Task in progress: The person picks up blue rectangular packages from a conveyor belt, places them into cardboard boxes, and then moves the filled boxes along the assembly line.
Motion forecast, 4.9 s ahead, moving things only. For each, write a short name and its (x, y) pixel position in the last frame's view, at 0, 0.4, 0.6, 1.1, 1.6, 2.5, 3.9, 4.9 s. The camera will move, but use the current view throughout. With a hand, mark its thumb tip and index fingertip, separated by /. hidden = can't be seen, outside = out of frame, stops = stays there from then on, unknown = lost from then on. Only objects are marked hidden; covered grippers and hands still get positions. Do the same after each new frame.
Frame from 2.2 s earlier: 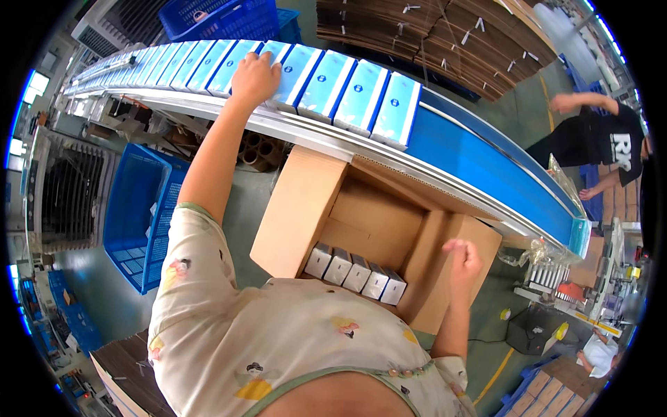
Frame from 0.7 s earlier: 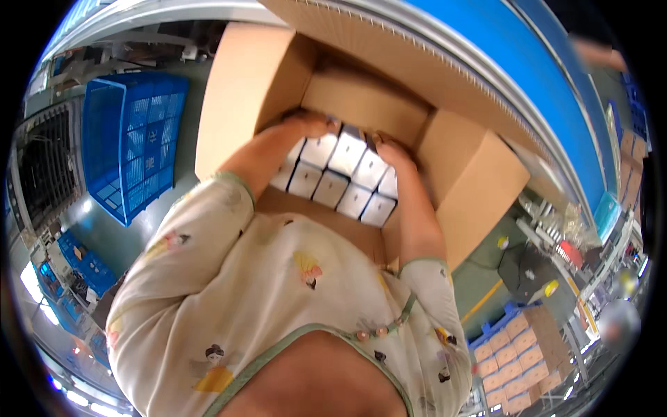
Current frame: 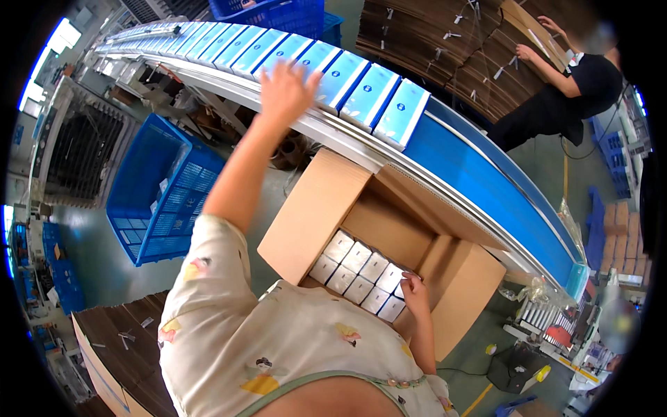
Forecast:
row of five blue tissue packs: (313, 71) (411, 120) (462, 153) (476, 243) (385, 246) stops
row of five blue tissue packs: (200, 42) (200, 42) (200, 42) hidden hidden (289, 62) (405, 245) (403, 218)
left hand: (319, 76)/(302, 66) (362, 80)/(341, 63) (427, 134)/(395, 103) (412, 238)/(380, 152) (372, 225)/(356, 205) (315, 83)/(305, 67) (367, 231)/(353, 199) (387, 223)/(398, 201)
right hand: (403, 280)/(404, 274) (493, 229)/(498, 215) (500, 179)/(505, 181) (513, 280)/(542, 269) (403, 245)/(422, 248) (402, 260)/(400, 258) (434, 276)/(455, 263) (392, 256)/(400, 232)

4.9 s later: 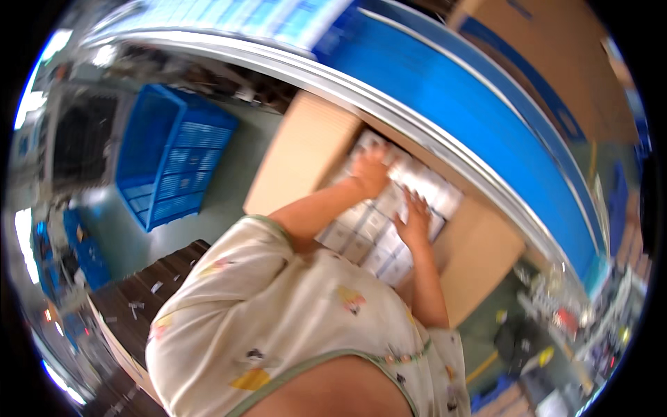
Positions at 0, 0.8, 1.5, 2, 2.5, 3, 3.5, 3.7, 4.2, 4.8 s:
row of five blue tissue packs: (255, 19) (396, 52) (373, 265) (355, 258) (358, 258) (350, 265) stops
row of five blue tissue packs: hidden (167, 12) hidden hidden (222, 4) (409, 53) (437, 205) (385, 258) (358, 231) (376, 241)
row of five blue tissue packs: hidden hidden hidden hidden hidden (160, 7) hidden hidden hidden (201, 4)
left hand: (387, 177)/(401, 152) (319, 1)/outside (330, 249)/(318, 193) (329, 230)/(331, 232) (193, 2)/(183, 6) (349, 24)/(320, 1) (315, 98)/(268, 10) (338, 226)/(315, 149) (357, 208)/(348, 203) (185, 1)/(175, 5)
right hand: (394, 214)/(405, 188) (504, 149)/(520, 131) (413, 303)/(441, 285) (362, 249)/(363, 244) (367, 261)/(374, 250) (489, 115)/(501, 105) (520, 245)/(572, 233) (432, 294)/(460, 274) (397, 226)/(393, 222) (412, 238)/(419, 226)

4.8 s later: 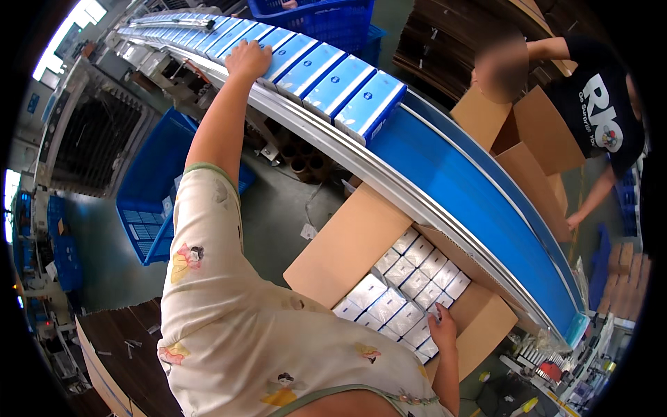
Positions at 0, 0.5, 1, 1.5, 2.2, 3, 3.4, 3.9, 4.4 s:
row of five blue tissue packs: (287, 58) (486, 194) (489, 319) (413, 289) (424, 296) stops
row of five blue tissue packs: hidden (239, 41) (239, 41) (239, 41) (268, 48) (487, 195) (526, 277) (444, 287) (448, 273)
left hand: (269, 46)/(253, 44) (453, 169)/(425, 124) (423, 311)/(415, 236) (408, 247)/(397, 243) (261, 49)/(245, 45) (458, 173)/(435, 110) (478, 245)/(495, 157) (397, 285)/(425, 259) (430, 256)/(429, 236)
right hand: (432, 315)/(437, 305) (516, 217)/(524, 212) (497, 350)/(538, 341) (439, 285)/(444, 288) (437, 295)/(441, 286) (519, 222)/(524, 218) (550, 306)/(570, 293) (437, 322)/(474, 299) (454, 285)/(468, 270)

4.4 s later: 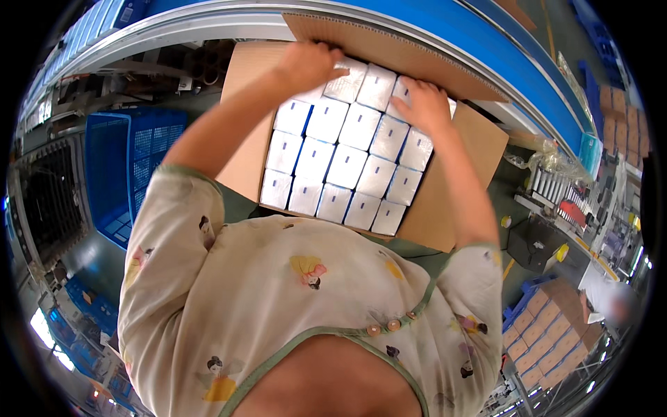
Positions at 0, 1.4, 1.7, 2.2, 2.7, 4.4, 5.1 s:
brown cardboard box: (352, 146) (346, 137) (355, 135) (360, 134) (326, 118) (368, 148) (360, 158)
left hand: (339, 77)/(330, 57) (246, 261)/(261, 252) (372, 52)/(392, 16) (328, 176)/(335, 126) (227, 103)/(209, 95) (332, 197)/(341, 182) (345, 84)/(330, 82)
right hand: (394, 100)/(407, 79) (433, 269)/(405, 235) (331, 208)/(350, 181) (463, 203)/(470, 203) (340, 174)/(366, 150) (374, 173)/(387, 149) (430, 190)/(425, 188)

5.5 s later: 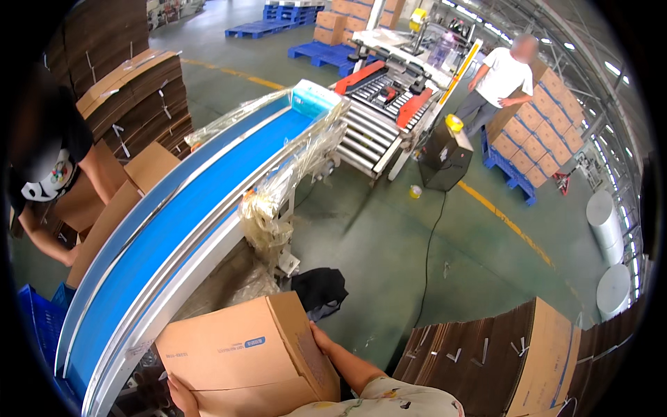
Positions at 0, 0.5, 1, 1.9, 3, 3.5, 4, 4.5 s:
brown cardboard box: (248, 360) (357, 293) (418, 215) (367, 94) (377, 86) (410, 13) stops
left hand: (169, 372)/(171, 373) (268, 309)/(266, 317) (374, 183)/(364, 196) (327, 108)/(322, 118) (361, 85)/(350, 82) (361, 134)/(361, 138) (361, 161)/(358, 165) (382, 164)/(379, 168)
right hand: (312, 319)/(302, 326) (420, 263)/(404, 269) (480, 194)/(465, 198) (380, 90)/(376, 85) (394, 2)/(398, 1) (478, 80)/(474, 84) (495, 60)/(500, 56) (461, 141)/(460, 143)

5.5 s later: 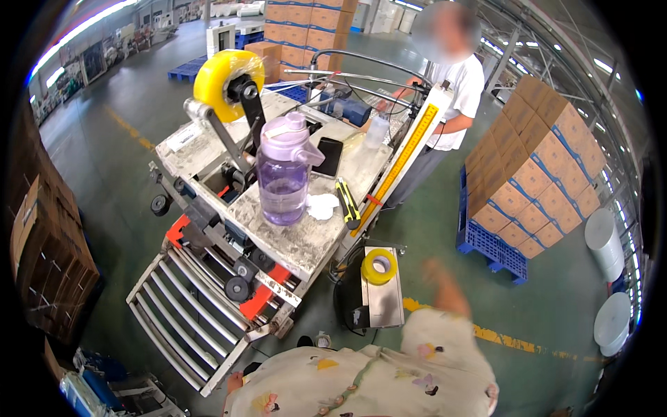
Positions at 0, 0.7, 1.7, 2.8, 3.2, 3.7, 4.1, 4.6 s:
left hand: (243, 372)/(242, 375) (223, 398)/(224, 400) outside unknown
right hand: (418, 267)/(418, 271) (454, 218)/(444, 226) (279, 376)/(275, 373) unknown

